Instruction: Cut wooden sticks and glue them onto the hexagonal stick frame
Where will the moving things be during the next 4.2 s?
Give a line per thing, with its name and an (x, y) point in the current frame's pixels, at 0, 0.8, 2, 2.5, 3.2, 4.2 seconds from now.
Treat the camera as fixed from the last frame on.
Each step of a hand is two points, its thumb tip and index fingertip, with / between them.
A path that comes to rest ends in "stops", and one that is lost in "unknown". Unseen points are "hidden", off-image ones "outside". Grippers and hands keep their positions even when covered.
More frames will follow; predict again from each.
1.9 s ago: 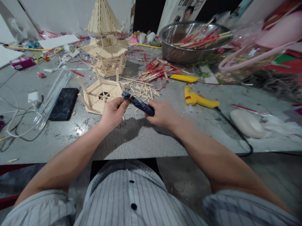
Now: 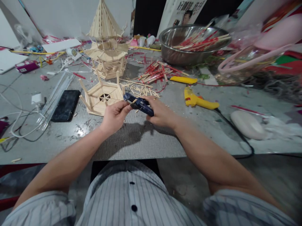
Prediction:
blue cutting pliers: (141, 104) (148, 98) (147, 95) stops
thin wooden stick: (130, 105) (133, 108) (134, 112) (134, 112) (135, 114) (132, 110)
left hand: (135, 105)/(130, 113) (133, 110)/(132, 116) (135, 113)/(135, 119) (134, 113)/(134, 121) (136, 115)/(134, 121) (131, 112)/(134, 112)
right hand: (148, 116)/(137, 100) (143, 105)/(154, 92) (138, 111)/(140, 112) (138, 111)/(140, 113) (138, 115)/(136, 118) (138, 112)/(135, 112)

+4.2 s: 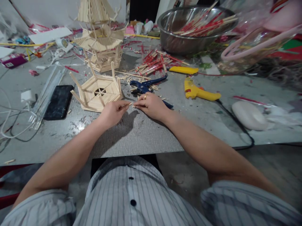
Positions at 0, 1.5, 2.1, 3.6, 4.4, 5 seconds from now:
blue cutting pliers: (143, 87) (163, 63) (153, 73) hidden (168, 75) (146, 88)
thin wooden stick: (129, 105) (128, 97) (130, 102) (135, 88) (144, 107) (127, 95)
left hand: (127, 107)/(131, 107) (126, 99)/(126, 104) (129, 103)/(129, 104) (140, 89)/(137, 92) (144, 108)/(143, 113) (127, 94)/(128, 102)
right hand: (135, 107)/(132, 106) (150, 87)/(154, 84) (149, 94)/(150, 94) unknown

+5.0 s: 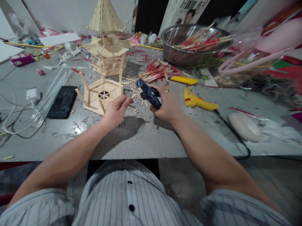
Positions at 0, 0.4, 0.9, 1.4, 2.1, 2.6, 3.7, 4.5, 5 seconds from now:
blue cutting pliers: (150, 94) (144, 99) (144, 102) stops
left hand: (132, 98)/(132, 105) (133, 99)/(128, 108) (134, 102)/(132, 108) (134, 102)/(137, 105) (134, 102)/(132, 109) (134, 103)/(131, 109) (133, 101)/(132, 106) (137, 101)/(132, 108) (138, 103)/(131, 108)
right hand: (150, 104)/(148, 86) (148, 110)/(142, 92) (147, 112)/(140, 97) (146, 112)/(140, 98) (146, 112)/(140, 99) (146, 113)/(140, 99) (146, 112)/(142, 104) (145, 112)/(140, 98) (146, 113)/(139, 98)

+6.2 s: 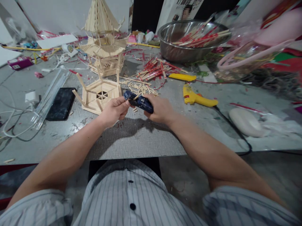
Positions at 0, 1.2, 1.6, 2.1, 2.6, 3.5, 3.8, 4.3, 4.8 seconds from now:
blue cutting pliers: (141, 102) (141, 102) (139, 98) (146, 95) (146, 93) stops
thin wooden stick: (132, 100) (132, 100) (130, 98) (132, 100) (132, 107) (133, 109) (133, 108) (134, 115) (128, 101)
left hand: (135, 102)/(130, 109) (135, 101)/(130, 107) (130, 98)/(126, 105) (132, 104)/(130, 108) (130, 109)/(128, 113) (130, 110)/(129, 115) (130, 110)/(130, 115) (133, 116)/(129, 122) (128, 104)/(128, 108)
right hand: (144, 112)/(138, 99) (146, 112)/(136, 94) (145, 109)/(139, 88) (141, 104)/(153, 90) (136, 106)/(132, 101) (137, 106)/(138, 110) (136, 106)/(138, 110) (137, 116)/(140, 121) (137, 110)/(135, 111)

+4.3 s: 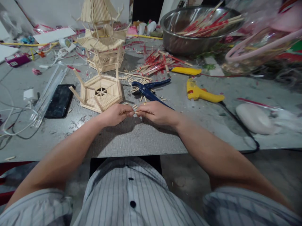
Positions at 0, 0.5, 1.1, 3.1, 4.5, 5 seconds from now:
blue cutting pliers: (146, 90) (146, 90) (146, 90) hidden (140, 99) (140, 99)
thin wooden stick: (133, 112) (127, 98) (130, 99) (137, 108) (129, 98) (129, 98)
left hand: (133, 114)/(128, 120) (127, 101)/(127, 105) (128, 102)/(127, 107) (136, 110)/(137, 113) (128, 102)/(130, 106) (128, 102)/(128, 107)
right hand: (136, 113)/(140, 119) (137, 107)/(135, 108) (142, 98)/(140, 100) unknown

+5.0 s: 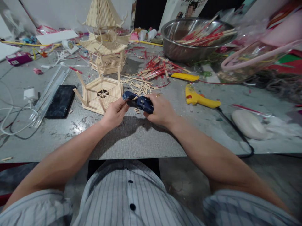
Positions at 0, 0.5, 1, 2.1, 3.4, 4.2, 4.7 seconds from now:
blue cutting pliers: (141, 102) (141, 103) (140, 103) (140, 103) (142, 103) (143, 102) (149, 97)
right hand: (144, 112)/(140, 100) (143, 112)/(143, 104) (144, 112)/(145, 106) (144, 111)/(140, 98) (149, 113)/(138, 98) (149, 112)/(138, 95) (144, 103)/(154, 91)

